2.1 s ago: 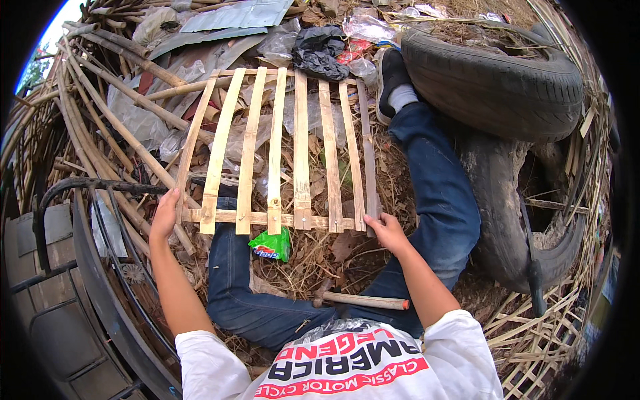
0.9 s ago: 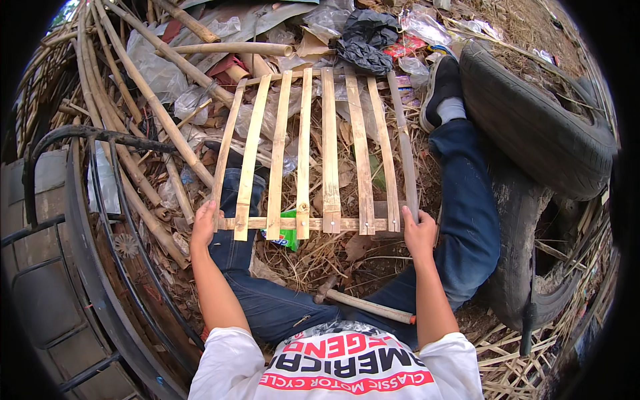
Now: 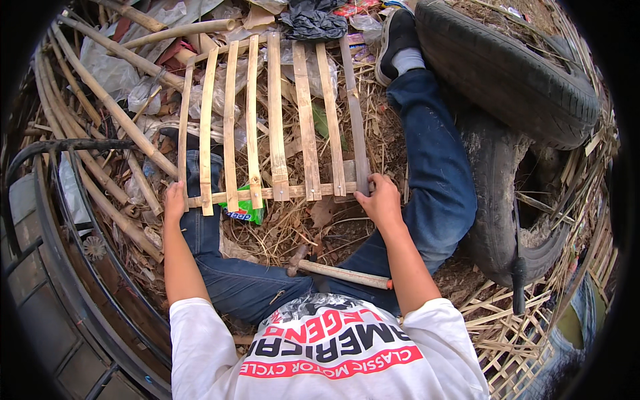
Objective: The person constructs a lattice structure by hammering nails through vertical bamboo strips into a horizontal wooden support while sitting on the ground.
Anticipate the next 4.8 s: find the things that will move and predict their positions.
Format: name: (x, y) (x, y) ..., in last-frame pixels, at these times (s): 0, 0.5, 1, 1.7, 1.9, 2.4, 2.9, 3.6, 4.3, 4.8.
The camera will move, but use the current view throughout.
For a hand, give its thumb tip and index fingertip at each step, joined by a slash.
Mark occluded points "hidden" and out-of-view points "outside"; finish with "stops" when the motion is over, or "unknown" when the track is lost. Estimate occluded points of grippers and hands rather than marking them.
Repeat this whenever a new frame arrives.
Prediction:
left hand: (178, 181)/(182, 185) (179, 181)/(183, 187) (193, 172)/(180, 165) (323, 228)/(319, 219) (326, 237)/(326, 231) (300, 219)/(299, 217) (335, 227)/(333, 223) (321, 232)/(320, 229) (323, 227)/(322, 225) (325, 228)/(322, 226)
right hand: (359, 195)/(371, 179) (362, 195)/(374, 181) (363, 197)/(373, 183) (366, 193)/(373, 180) (364, 190)/(373, 177) (409, 225)/(418, 209) (437, 285)/(442, 281) (448, 248)/(449, 243) (449, 235)/(457, 233) (455, 249)/(458, 245)

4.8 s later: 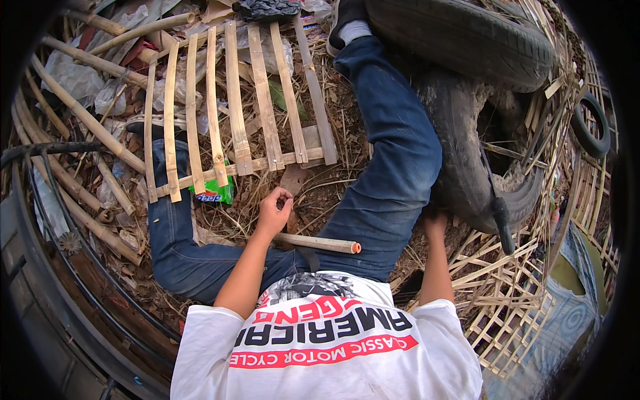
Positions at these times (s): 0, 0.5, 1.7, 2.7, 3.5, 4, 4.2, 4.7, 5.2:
wooden-handled hammer: (310, 242) (310, 242) (310, 242) (310, 242) (299, 237) (340, 236) (375, 220) (369, 192) (351, 186)
small metal nail: hidden (388, 168) (332, 153) (329, 151) (326, 153) (330, 152) stops
left hand: (292, 200)/(289, 199) (325, 175)/(315, 144) (326, 174)/(315, 140) (326, 157)/(324, 153) stops
right hand: (426, 208)/(429, 204) (389, 170)/(392, 165) (333, 152)/(335, 150) (333, 153)/(334, 150) (304, 241)/(304, 233) (362, 253)/(368, 241) (393, 252)/(404, 240) (362, 213)/(365, 225) (349, 199)/(349, 222)

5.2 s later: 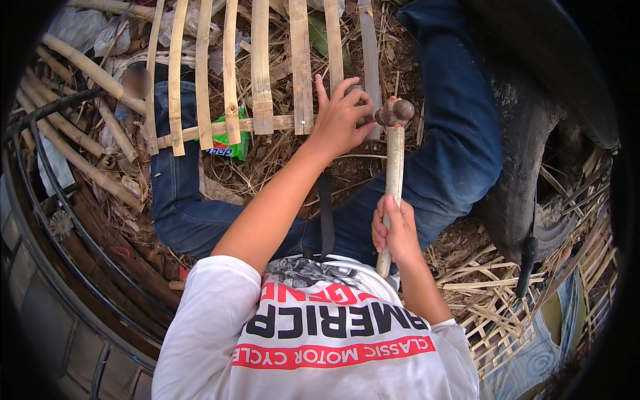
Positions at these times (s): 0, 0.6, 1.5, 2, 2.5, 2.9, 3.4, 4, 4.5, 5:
wooden-handled hammer: (394, 180) (399, 182) (399, 180) (401, 179) (403, 178) (420, 184) (407, 178) (401, 175) (394, 177) (410, 177)
left hand: (369, 126)/(364, 121) (371, 126)/(368, 119) (373, 125)/(368, 120) (374, 124)/(368, 121) (374, 123)/(370, 120) (380, 135)/(375, 117) (378, 140)/(375, 111) (377, 138)/(373, 114) (376, 138)/(373, 115) (378, 137)/(376, 110)
right hand: (388, 191)/(380, 214) (394, 194)/(383, 219) (398, 191)/(385, 217) (399, 194)/(386, 221) (406, 196)/(390, 220) (391, 205)/(393, 217) (399, 193)/(416, 166) (397, 188)/(413, 159) (394, 191)/(406, 162) (402, 195)/(417, 169)

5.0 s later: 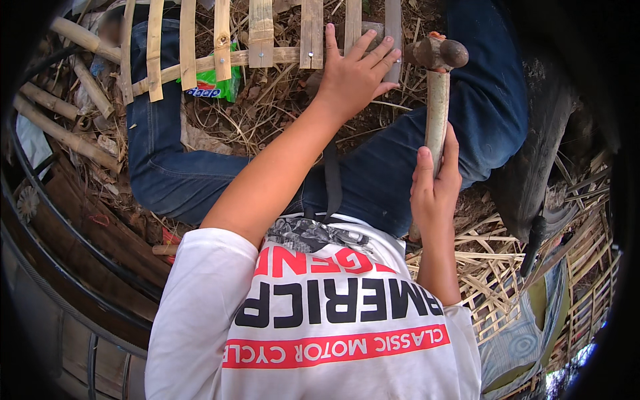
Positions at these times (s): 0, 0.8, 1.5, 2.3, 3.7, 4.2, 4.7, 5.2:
wooden-handled hammer: (436, 130) (432, 129) (444, 121) (442, 127) (425, 123) (425, 123) (448, 128) (439, 126)

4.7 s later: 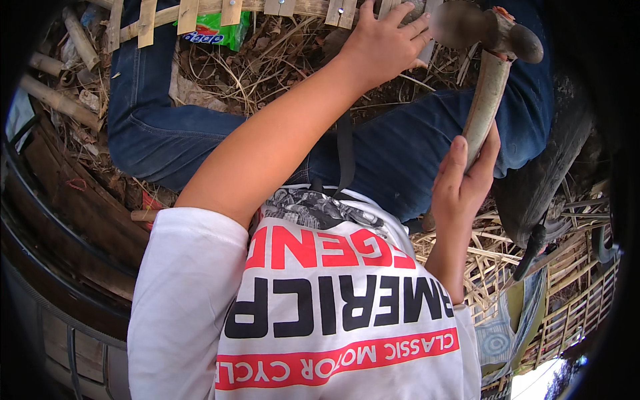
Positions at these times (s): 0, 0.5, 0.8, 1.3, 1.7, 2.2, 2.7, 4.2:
bamboo slat lattice: (274, 3) (274, 3) (274, 3) (274, 3) (274, 3) (274, 3) outside outside
wooden-handled hammer: (480, 118) (472, 114) (510, 125) (472, 115) (474, 125) (481, 131) (473, 126) (463, 129)
left hand: (418, 65)/(428, 30) (423, 65)/(433, 31) (421, 63)/(432, 31) (415, 61)/(427, 28) (419, 63)/(430, 31) (410, 63)/(426, 34) (410, 66)/(421, 40) (386, 50)/(449, 32)
right hand: (452, 129)/(467, 105) (456, 135)/(470, 111) (489, 137)/(495, 114) (469, 131)/(476, 108) (459, 127)/(466, 103) (476, 136)/(478, 120) (471, 131)/(468, 115) (450, 134)/(454, 132)

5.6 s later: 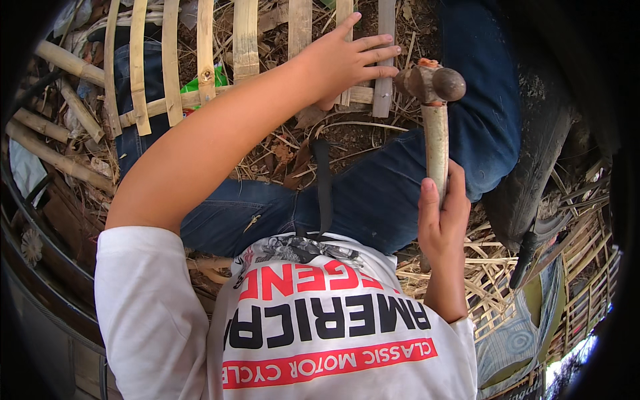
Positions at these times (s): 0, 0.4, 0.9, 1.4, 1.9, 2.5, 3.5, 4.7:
wooden-handled hammer: (437, 160) (427, 166) (466, 163) (452, 159) (442, 158) (461, 152) (469, 160) (451, 169)
left hand: (319, 94)/(389, 68) (329, 102)/(397, 69) (333, 102)/(404, 67) (330, 108)/(399, 70) unknown
right hand: (424, 177)/(433, 158) (408, 174)/(419, 156) (438, 177)/(442, 162) (439, 176)/(439, 167) (437, 172)/(435, 168) (456, 162)/(446, 162) (453, 180)/(456, 166) (442, 176)/(447, 170)

